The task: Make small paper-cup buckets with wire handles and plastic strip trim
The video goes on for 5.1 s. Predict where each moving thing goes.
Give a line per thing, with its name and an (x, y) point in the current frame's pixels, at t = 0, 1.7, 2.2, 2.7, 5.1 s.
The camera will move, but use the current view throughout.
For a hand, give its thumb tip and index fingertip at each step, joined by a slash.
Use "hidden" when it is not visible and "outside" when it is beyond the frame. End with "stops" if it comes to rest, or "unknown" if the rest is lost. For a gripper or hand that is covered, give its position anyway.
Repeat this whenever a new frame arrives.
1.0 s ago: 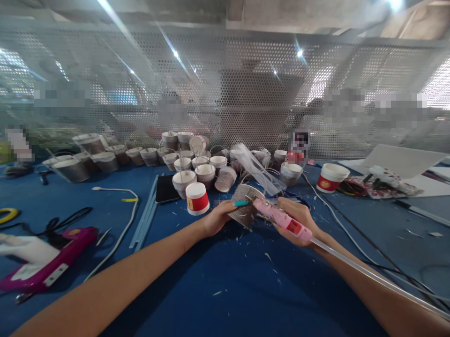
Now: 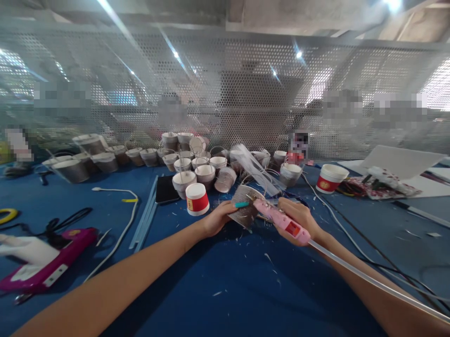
pink hot glue gun: (281, 221) (291, 209) (288, 209) (286, 209) hidden
left hand: (239, 207)/(249, 207) (243, 207)/(247, 198) (245, 208)/(248, 197) (243, 207)/(246, 198) (242, 208)/(249, 201)
right hand: (277, 223)/(285, 222) (279, 212)/(269, 200) unknown

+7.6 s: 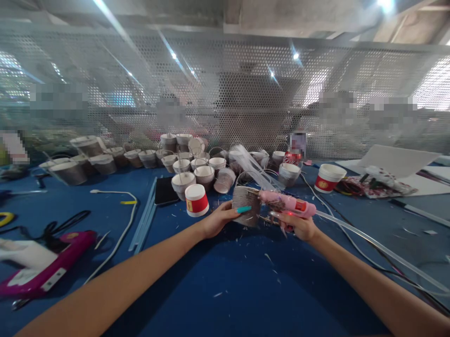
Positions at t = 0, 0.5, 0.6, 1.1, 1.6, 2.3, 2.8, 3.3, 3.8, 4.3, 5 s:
gray wrapped paper-cup bucket with wire handle: (246, 206) (244, 200) (235, 193) (225, 187) (215, 185) (239, 200) (241, 204) (240, 201) (243, 206) stops
pink hot glue gun: (288, 204) (321, 184) (318, 176) (323, 201) (347, 216) stops
translucent plastic strip: hidden (275, 201) (275, 201) (275, 201) (277, 202) (271, 141) (290, 183) (274, 194) (270, 195) (266, 195) (273, 183)
left hand: (241, 213)/(249, 203) (239, 205)/(244, 199) (235, 200)/(237, 193) (230, 194)/(226, 185) (223, 194)/(218, 182) (246, 214)/(237, 190) (246, 222)/(232, 183) (247, 216)/(225, 179) (248, 221)/(233, 185) (255, 216)/(245, 187) (221, 172)/(226, 178)
right hand: (274, 215)/(272, 215) (299, 189)/(299, 197) (306, 182)/(308, 187) (330, 200)/(337, 193) (238, 219)/(241, 198) (275, 149)/(277, 149) (277, 186)/(281, 190) (274, 192)/(277, 198) (278, 195)/(283, 202) (273, 193)/(281, 209) (284, 185)/(287, 195)

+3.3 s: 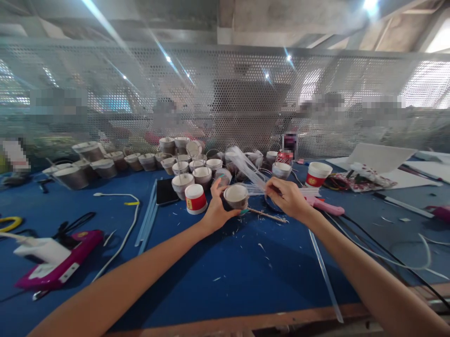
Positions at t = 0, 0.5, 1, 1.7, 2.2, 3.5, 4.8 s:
translucent plastic strip: (264, 190) (261, 190) (256, 190) (262, 180) (260, 188) (260, 199) (253, 211)
left hand: (243, 211)/(222, 178) (242, 215)/(229, 184) (247, 209)/(239, 184) (218, 172)/(222, 177) (184, 147)/(187, 153) (243, 197)/(240, 178) (242, 230)/(233, 203)
right hand: (265, 188)/(268, 194) (268, 191)/(273, 197) (263, 189)/(271, 202) (272, 182)/(276, 191) (273, 188)/(277, 196) (266, 195)/(271, 202) (257, 216)/(265, 218)

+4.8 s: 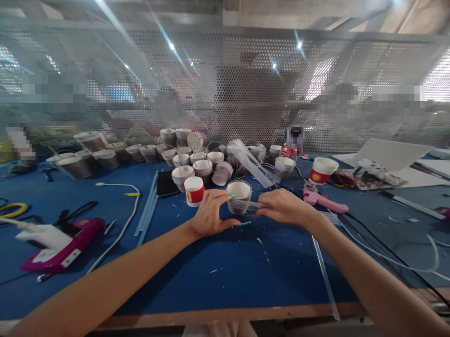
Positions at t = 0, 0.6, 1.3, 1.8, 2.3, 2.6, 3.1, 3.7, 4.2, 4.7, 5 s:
left hand: (240, 224)/(232, 197) (245, 208)/(231, 180) (247, 215)/(241, 187) (244, 208)/(242, 188) (240, 198)/(241, 189) stops
right hand: (256, 211)/(264, 213) (260, 205)/(270, 210) (256, 208)/(268, 215) (256, 207)/(269, 215) (257, 209)/(271, 216) (255, 209)/(267, 215) (255, 201)/(266, 214) stops

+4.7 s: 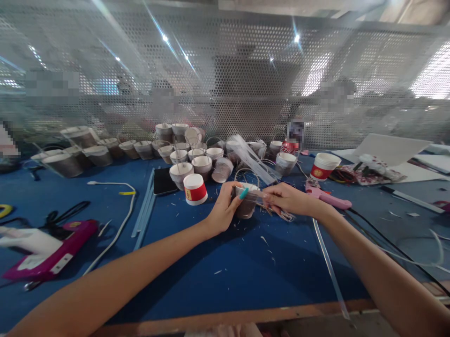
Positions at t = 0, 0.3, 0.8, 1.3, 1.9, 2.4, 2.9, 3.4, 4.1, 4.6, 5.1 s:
left hand: (242, 194)/(242, 188) (242, 194)/(244, 186) (241, 193)/(244, 188) (240, 191)/(245, 189) (242, 190)/(242, 196) (240, 189)/(238, 197) (237, 187)/(239, 196) (238, 187)/(240, 197) (245, 194)/(244, 195) (236, 185)/(242, 194) (247, 193)/(241, 198)
right hand: (260, 199)/(268, 210) (258, 200)/(267, 211) (257, 199)/(268, 212) (257, 201)/(269, 213) (255, 201)/(266, 217) (255, 201)/(265, 219) (256, 200)/(264, 218) (257, 200)/(265, 216) stops

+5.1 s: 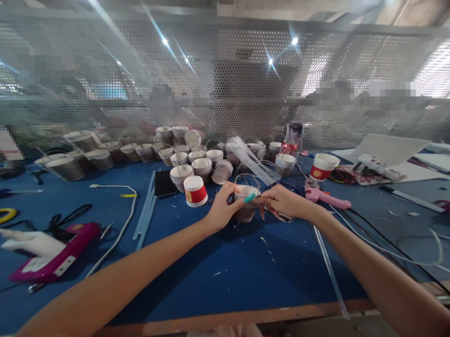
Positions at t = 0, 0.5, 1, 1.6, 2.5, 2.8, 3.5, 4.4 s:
translucent plastic strip: (251, 201) (252, 200) (250, 198) stops
left hand: (246, 194)/(240, 199) (250, 201)/(247, 193) (254, 219)/(244, 184) (253, 222)/(244, 187) (248, 220)/(242, 186) (245, 217)/(242, 186) (240, 212)/(245, 190) (242, 216)/(252, 199)
right hand: (256, 201)/(262, 216) (258, 199)/(263, 215) (254, 197)/(260, 210) (256, 198)/(266, 209) (258, 197)/(265, 207) stops

